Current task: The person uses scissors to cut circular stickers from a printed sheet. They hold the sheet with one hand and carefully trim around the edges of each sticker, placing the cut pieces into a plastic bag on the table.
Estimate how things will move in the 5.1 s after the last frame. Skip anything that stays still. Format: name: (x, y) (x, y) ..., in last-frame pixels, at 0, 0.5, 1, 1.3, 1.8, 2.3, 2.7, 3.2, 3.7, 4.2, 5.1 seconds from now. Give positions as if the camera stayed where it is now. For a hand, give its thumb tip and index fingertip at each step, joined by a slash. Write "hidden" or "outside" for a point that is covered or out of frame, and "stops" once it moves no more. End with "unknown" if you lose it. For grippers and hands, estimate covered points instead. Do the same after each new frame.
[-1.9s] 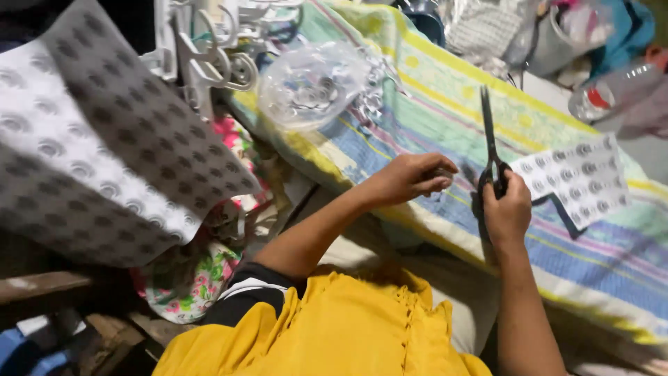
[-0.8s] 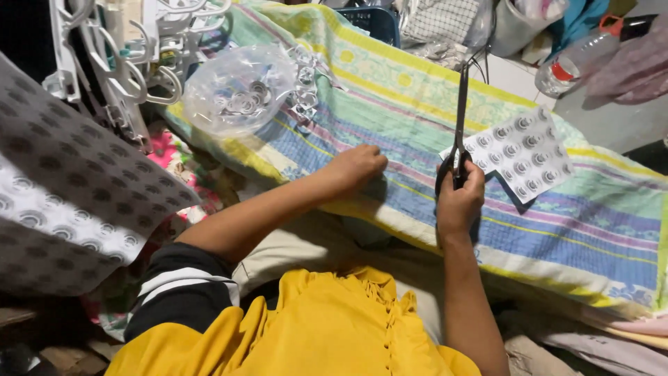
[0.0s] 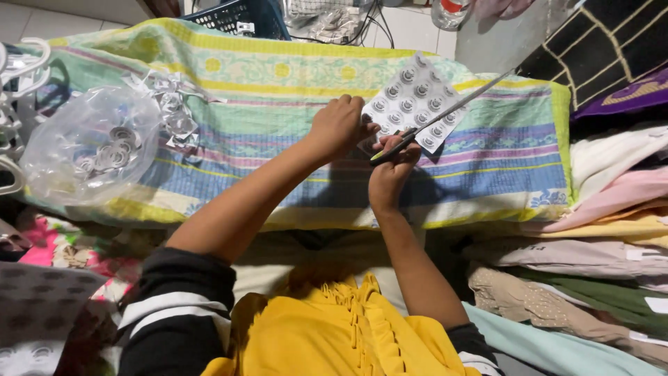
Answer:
black-handled scissors: (420, 131) (420, 130) (391, 116) (395, 123) (360, 174) (321, 246) (323, 238) (325, 229) stops
printed sticker sheet: (414, 102) (398, 73) (285, 110) (290, 128) (224, 116) (231, 136) (260, 147) (274, 149) (274, 150) (269, 150) (269, 150)
left hand: (373, 129)/(357, 112) (371, 84)/(360, 86) (297, 153)/(303, 163) (291, 171)/(301, 177) (249, 155)/(279, 164) (255, 170)/(279, 179) (271, 184)/(291, 191) (279, 192)/(296, 197) (284, 194)/(297, 197) stops
right hand: (397, 139)/(400, 140) (393, 140)/(398, 141) (350, 144)/(369, 137) (357, 146)/(385, 136) (326, 206)/(346, 193) (316, 292)/(316, 261) (315, 283)/(318, 255) (320, 275)/(319, 248) (319, 272)/(317, 248) (316, 267)/(317, 249) (313, 263)/(318, 253)

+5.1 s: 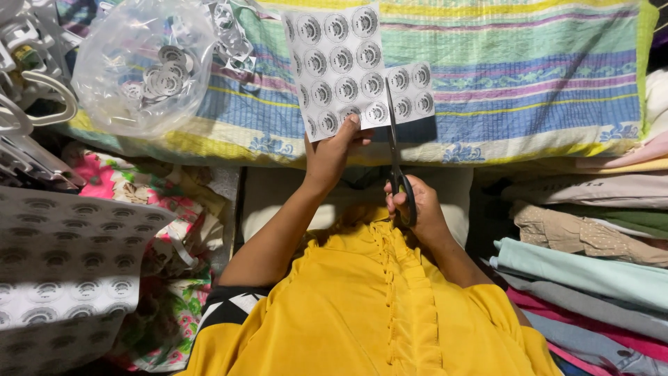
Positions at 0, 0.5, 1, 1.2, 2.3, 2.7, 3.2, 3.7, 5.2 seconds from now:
black-handled scissors: (396, 159) (395, 158) (396, 152) (397, 152) (398, 148) (397, 147) (391, 167) (490, 47) (477, 51)
printed sticker sheet: (341, 72) (341, 75) (345, 76) (347, 76) (346, 77) (345, 77) (327, 51) (327, 20) (317, 29)
small square sticker piece: hidden hidden hidden hidden hidden hidden (403, 97) (403, 97) (402, 80)
left hand: (356, 126)/(359, 126) (356, 126)/(357, 126) (358, 126)/(359, 128) (359, 127)/(360, 128) (361, 125)/(360, 123) (361, 122)/(360, 120) (347, 107)/(353, 114) (326, 52)/(291, 17) (383, 81)/(380, 69)
right hand: (393, 195)/(387, 187) (398, 197)/(385, 184) (401, 190)/(382, 180) (400, 192)/(382, 181) (398, 179)/(385, 177) (396, 177)/(386, 177) (399, 207)/(376, 191) (467, 77)/(488, 71) (458, 85)/(491, 74)

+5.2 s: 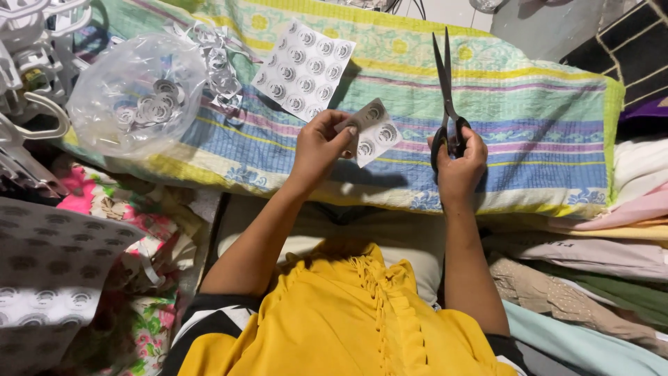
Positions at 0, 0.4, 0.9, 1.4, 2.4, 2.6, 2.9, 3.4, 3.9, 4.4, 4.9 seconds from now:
black-handled scissors: (449, 111) (457, 130) (382, 207) (361, 219) (365, 202) stops
small square sticker piece: (369, 133) (350, 126) (335, 135) (346, 140) (355, 147) stops
left hand: (355, 131)/(353, 120) (332, 127)/(329, 112) (319, 142)/(317, 122) (334, 152)/(331, 145) (341, 158)/(339, 145) stops
right hand: (431, 139)/(462, 132) (427, 157)/(442, 152) (379, 257)/(369, 223) (365, 264)/(350, 234) (367, 244)/(356, 221) (366, 242)/(357, 221) (364, 240)/(357, 222) (365, 237)/(362, 222) stops

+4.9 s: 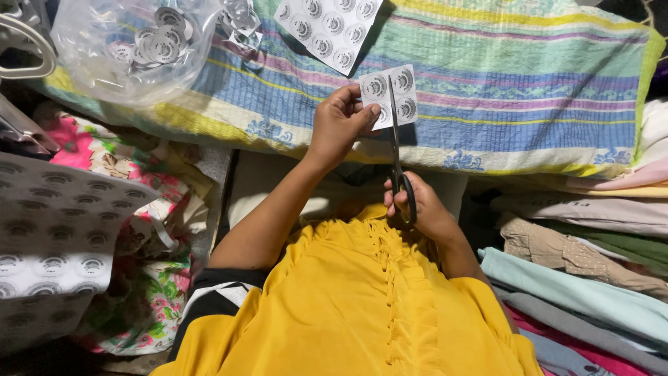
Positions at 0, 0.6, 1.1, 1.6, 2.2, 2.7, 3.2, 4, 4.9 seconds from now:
black-handled scissors: (397, 157) (398, 147) (398, 146) (400, 143) (423, 159) (430, 161) (423, 164) (391, 170) (395, 159)
small square sticker piece: (388, 97) (392, 100) (391, 99) (406, 105) (397, 106) (399, 113) (400, 103) (388, 105) (393, 107)
two-sticker paper strip: hidden hidden hidden (379, 101) (325, 8) hidden hidden hidden hidden
left hand: (374, 108)/(370, 94) (378, 112)/(374, 95) (376, 109)/(372, 93) (379, 110)/(375, 92) (325, 32)/outside (386, 108)/(383, 88) (389, 94)/(385, 83) (378, 107)/(367, 114) (381, 111)/(373, 116)
right hand: (395, 194)/(386, 184) (399, 182)/(388, 177) (395, 178)/(388, 176) (396, 174)/(390, 175) (415, 184)/(405, 185) (419, 190)/(413, 185) (414, 194)/(409, 185) (394, 216)/(379, 187) (394, 201)/(384, 181)

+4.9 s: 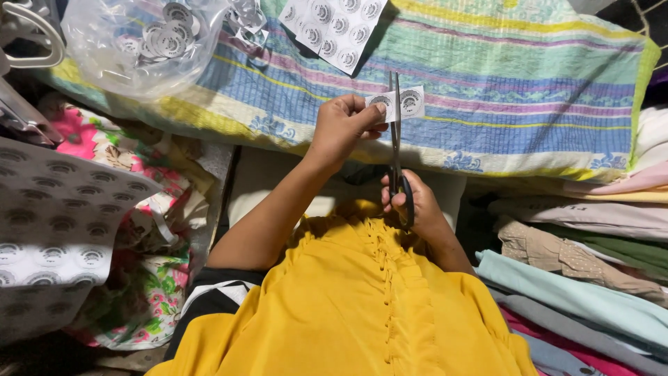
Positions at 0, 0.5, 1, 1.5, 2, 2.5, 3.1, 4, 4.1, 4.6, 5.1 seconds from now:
black-handled scissors: (397, 157) (396, 154) (396, 154) (422, 147) (423, 157) (417, 162) (474, 49) (455, 6) (455, 6) (448, 10) (447, 9)
small square sticker piece: (397, 104) (396, 102) (403, 98) (392, 100) (392, 100) (399, 104) outside outside outside outside outside
single sticker square: hidden hidden (378, 106) (336, 79) hidden hidden hidden hidden hidden hidden hidden
left hand: (384, 109)/(377, 114) (381, 107)/(374, 113) (379, 106)/(373, 113) (335, 86)/(335, 84) (328, 29)/outside (390, 114)/(387, 97) outside outside outside outside outside
right hand: (395, 198)/(385, 179) (391, 194)/(388, 181) (389, 189)/(389, 183) (411, 186)/(403, 178) (419, 190)/(401, 176) (415, 193)/(399, 178) (476, 98)/(435, 85) (478, 54)/(425, 58) (479, 49)/(425, 58) (468, 49)/(426, 61) (463, 45)/(426, 57)

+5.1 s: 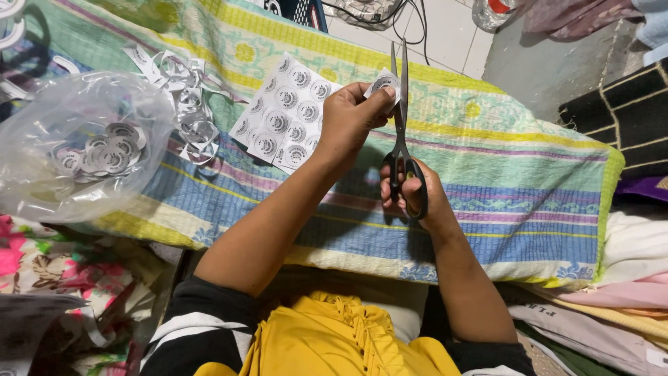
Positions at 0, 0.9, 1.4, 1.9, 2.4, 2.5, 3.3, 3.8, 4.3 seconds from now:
small square sticker piece: (383, 88) (381, 86) (380, 83) (376, 82) (374, 83) (372, 82) (365, 83) (378, 76) (371, 83)
left hand: (392, 90)/(389, 98) (388, 88)/(384, 96) (387, 87)/(383, 93) (384, 88)/(382, 90) (378, 84)/(379, 90) (376, 82)/(378, 89) (372, 84)/(362, 97) (380, 82)/(379, 93) (385, 83)/(381, 92)
right hand: (412, 183)/(383, 172) (407, 182)/(385, 169) (410, 181)/(388, 170) (411, 182)/(390, 171) (410, 182)/(390, 174) (409, 183)/(389, 174) (406, 183)/(389, 179) (407, 182)/(389, 172) (400, 194)/(381, 175)

